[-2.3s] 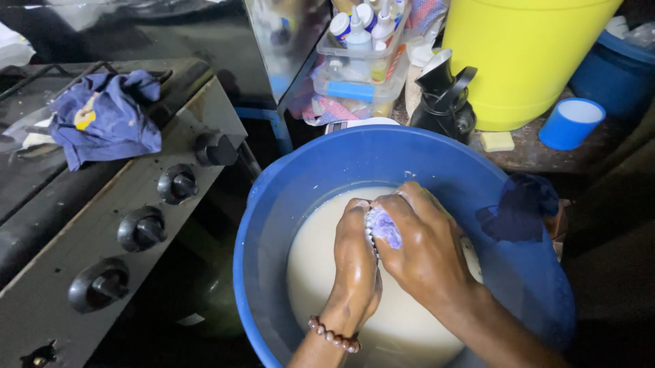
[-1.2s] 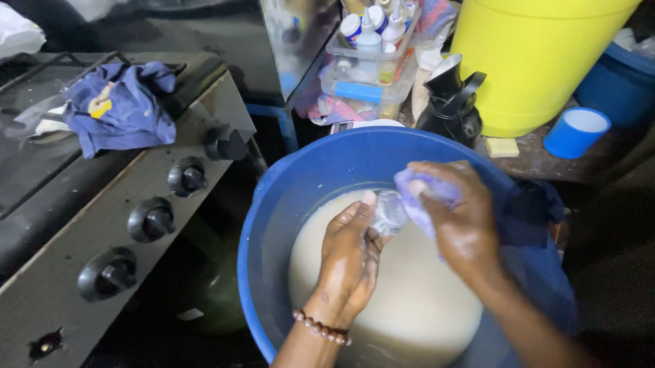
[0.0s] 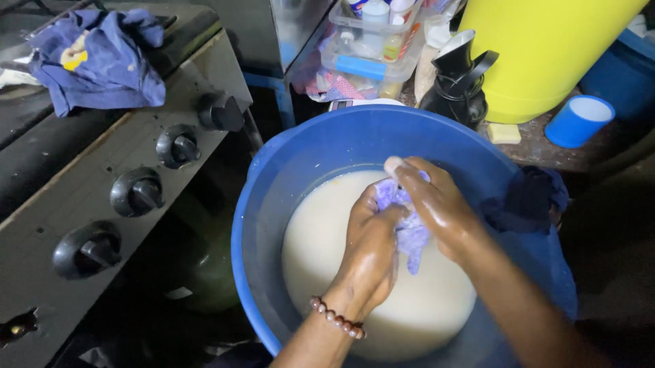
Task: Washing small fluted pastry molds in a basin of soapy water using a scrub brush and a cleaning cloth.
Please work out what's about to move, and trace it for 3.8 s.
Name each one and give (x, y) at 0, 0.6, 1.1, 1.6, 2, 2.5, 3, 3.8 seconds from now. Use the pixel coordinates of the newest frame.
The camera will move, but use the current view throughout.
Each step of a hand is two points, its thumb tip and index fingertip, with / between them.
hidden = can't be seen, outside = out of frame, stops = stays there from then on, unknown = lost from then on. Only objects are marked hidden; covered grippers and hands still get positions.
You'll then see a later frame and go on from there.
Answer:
purple cleaning cloth: (403, 217) (331, 186) (322, 186) (324, 184) (322, 179) (323, 178) (319, 174) (320, 174)
small fluted metal pastry mold: (409, 217) (402, 200) (371, 236) (366, 264) (350, 276) (369, 250) (363, 273) (364, 247)
left hand: (404, 214)/(405, 195) (315, 167)/(324, 150) (306, 166)/(315, 150) (311, 162)/(319, 148) (307, 158)/(314, 145) (309, 157)/(317, 144) (303, 154)/(311, 141) (307, 156)/(316, 143)
right hand: (393, 163)/(396, 181) (393, 215)/(396, 181) (363, 240)/(370, 220) (354, 262)/(343, 236) (337, 270)/(332, 250) (365, 260)/(359, 236) (339, 259)/(344, 281) (356, 253)/(357, 230)

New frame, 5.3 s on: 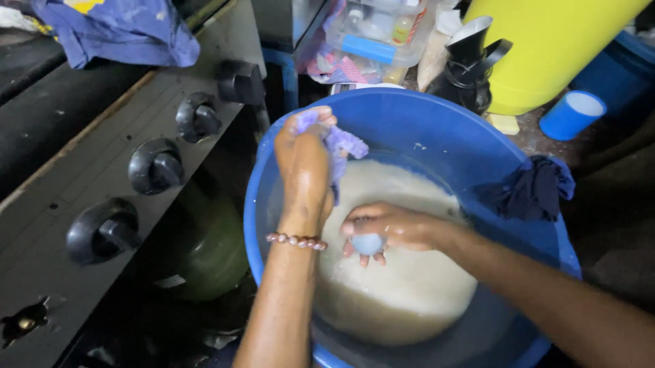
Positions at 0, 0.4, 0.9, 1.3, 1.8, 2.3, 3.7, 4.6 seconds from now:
purple cleaning cloth: (339, 147) (331, 153) (330, 155) (331, 159) (330, 166) (326, 169) (469, 181) (496, 180)
small fluted metal pastry mold: (366, 241) (413, 224) (413, 201) (418, 206) (454, 203) (463, 211) hidden hidden
left hand: (325, 125)/(330, 112) (319, 130)/(324, 116) (317, 133)/(323, 122) (319, 139)/(328, 126) (320, 147)/(330, 135) (316, 145)/(322, 138) (423, 216)/(406, 188) (447, 262)/(437, 263)
right hand: (347, 230)/(341, 235) (393, 200)/(369, 214) (396, 223)/(402, 184) (405, 219)/(412, 172) (454, 210)/(454, 172) (482, 227)/(444, 201) (477, 163)/(468, 179) (503, 150)/(525, 185)

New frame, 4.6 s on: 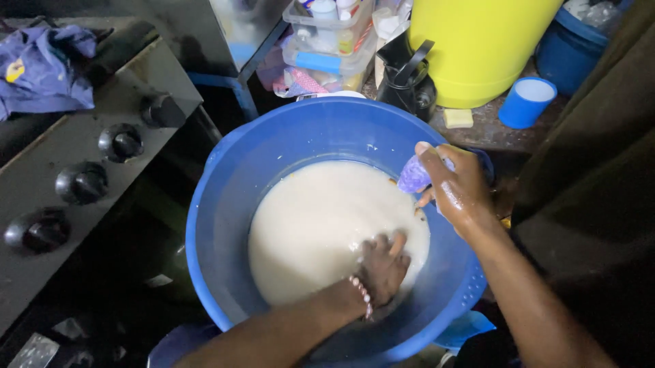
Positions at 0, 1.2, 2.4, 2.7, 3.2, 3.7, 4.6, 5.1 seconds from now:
purple cleaning cloth: (416, 175) (370, 193) (351, 182) (386, 195) (376, 192) (354, 198) (372, 193) (365, 195)
small fluted metal pastry mold: hidden (350, 202) (336, 201) (316, 179) (330, 189) (333, 200) (330, 192) (331, 198)
left hand: (406, 257)/(400, 259) (347, 199)/(355, 202) (332, 184)/(344, 191) (332, 183)/(327, 175) (344, 198)/(346, 190) (344, 211)/(346, 200) (343, 205)/(343, 190) (339, 207)/(350, 191)
right hand: (419, 146)/(442, 177) (361, 182)/(359, 179) (342, 183)/(353, 179) (379, 163)/(372, 156) (356, 187)/(355, 180) (346, 191)/(336, 183) (361, 184)/(354, 176) (352, 191)/(353, 190)

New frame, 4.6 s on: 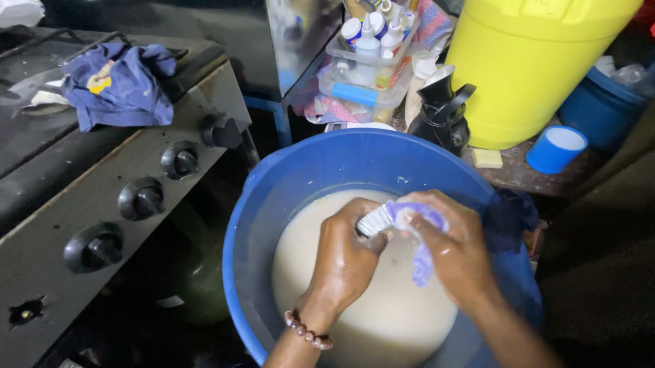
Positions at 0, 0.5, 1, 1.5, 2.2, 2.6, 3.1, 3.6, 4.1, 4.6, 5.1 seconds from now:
purple cleaning cloth: (419, 225) (413, 227) (409, 233) (427, 237) (408, 237) (422, 235) (409, 238) (425, 229) (418, 234) (416, 239) (408, 244)
small fluted metal pastry mold: (375, 221) (376, 227) (377, 234) (377, 222) (375, 231) (373, 224) (376, 230) stops
left hand: (387, 235)/(389, 220) (384, 236)/(397, 221) (381, 249)/(400, 231) (382, 238)/(391, 224) (378, 242)/(390, 233) (391, 239)/(393, 217) (372, 243)/(393, 220) (381, 242)/(391, 226) (380, 239)/(393, 231) (377, 248)/(393, 236) (375, 248)/(390, 237)
right hand: (407, 215)/(400, 206) (400, 221)/(400, 220) (396, 231)/(408, 237) (414, 225)/(410, 218) (392, 230)/(395, 229) (410, 220)/(408, 220) (395, 232)/(402, 229) (417, 213)/(415, 215) (402, 222)/(401, 219) (401, 228)/(402, 227) (395, 238)/(397, 238)

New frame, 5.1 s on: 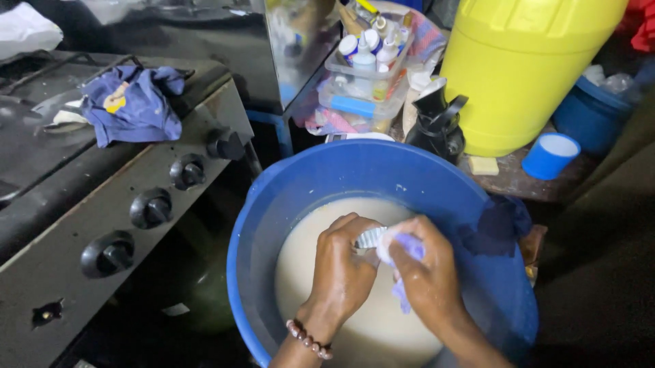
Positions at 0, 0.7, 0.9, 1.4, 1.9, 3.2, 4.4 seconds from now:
purple cleaning cloth: (403, 249) (409, 245) (416, 236) (420, 235) (409, 243) (403, 249) (410, 237)
small fluted metal pastry mold: (369, 238) (371, 238) (381, 246) (383, 244) (372, 242) (365, 240) (366, 237)
right hand: (391, 244)/(393, 244) (397, 235)/(399, 234) (401, 226)/(402, 225) (403, 223)/(404, 223) (393, 230)/(394, 231) (386, 239)/(388, 243) (397, 233)/(398, 226)

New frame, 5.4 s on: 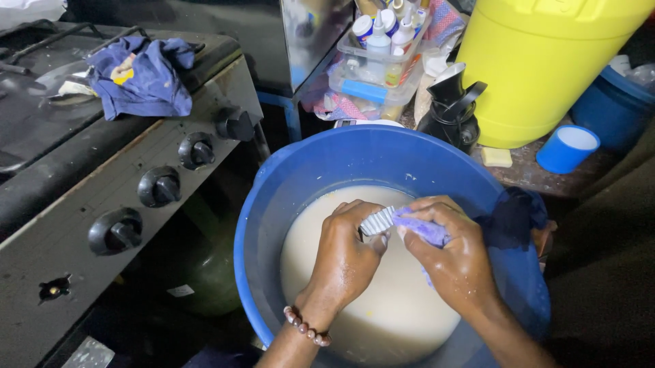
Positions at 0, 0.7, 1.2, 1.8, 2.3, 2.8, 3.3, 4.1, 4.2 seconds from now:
purple cleaning cloth: (423, 229) (419, 235) (422, 235) (414, 236) (438, 220) (385, 258) (415, 243) (377, 260) (370, 258)
small fluted metal pastry mold: (378, 222) (383, 227) (388, 230) (372, 211) (370, 224) (379, 225) (356, 214) (364, 218) (359, 220)
left hand: (382, 240)/(390, 226) (376, 242)/(393, 228) (382, 247)/(396, 233) (372, 227)/(380, 219) (381, 219)/(368, 213) (380, 196)/(379, 221) (380, 203)/(370, 210) (365, 206)/(362, 215) (360, 205)/(361, 214)
right hand: (404, 230)/(405, 226) (405, 238)/(405, 233) (410, 238)/(407, 231) (398, 236)/(392, 229) (435, 208)/(434, 198) (378, 248)/(372, 250) (413, 235)/(402, 226) (381, 265)/(364, 233) (381, 263)/(364, 227)

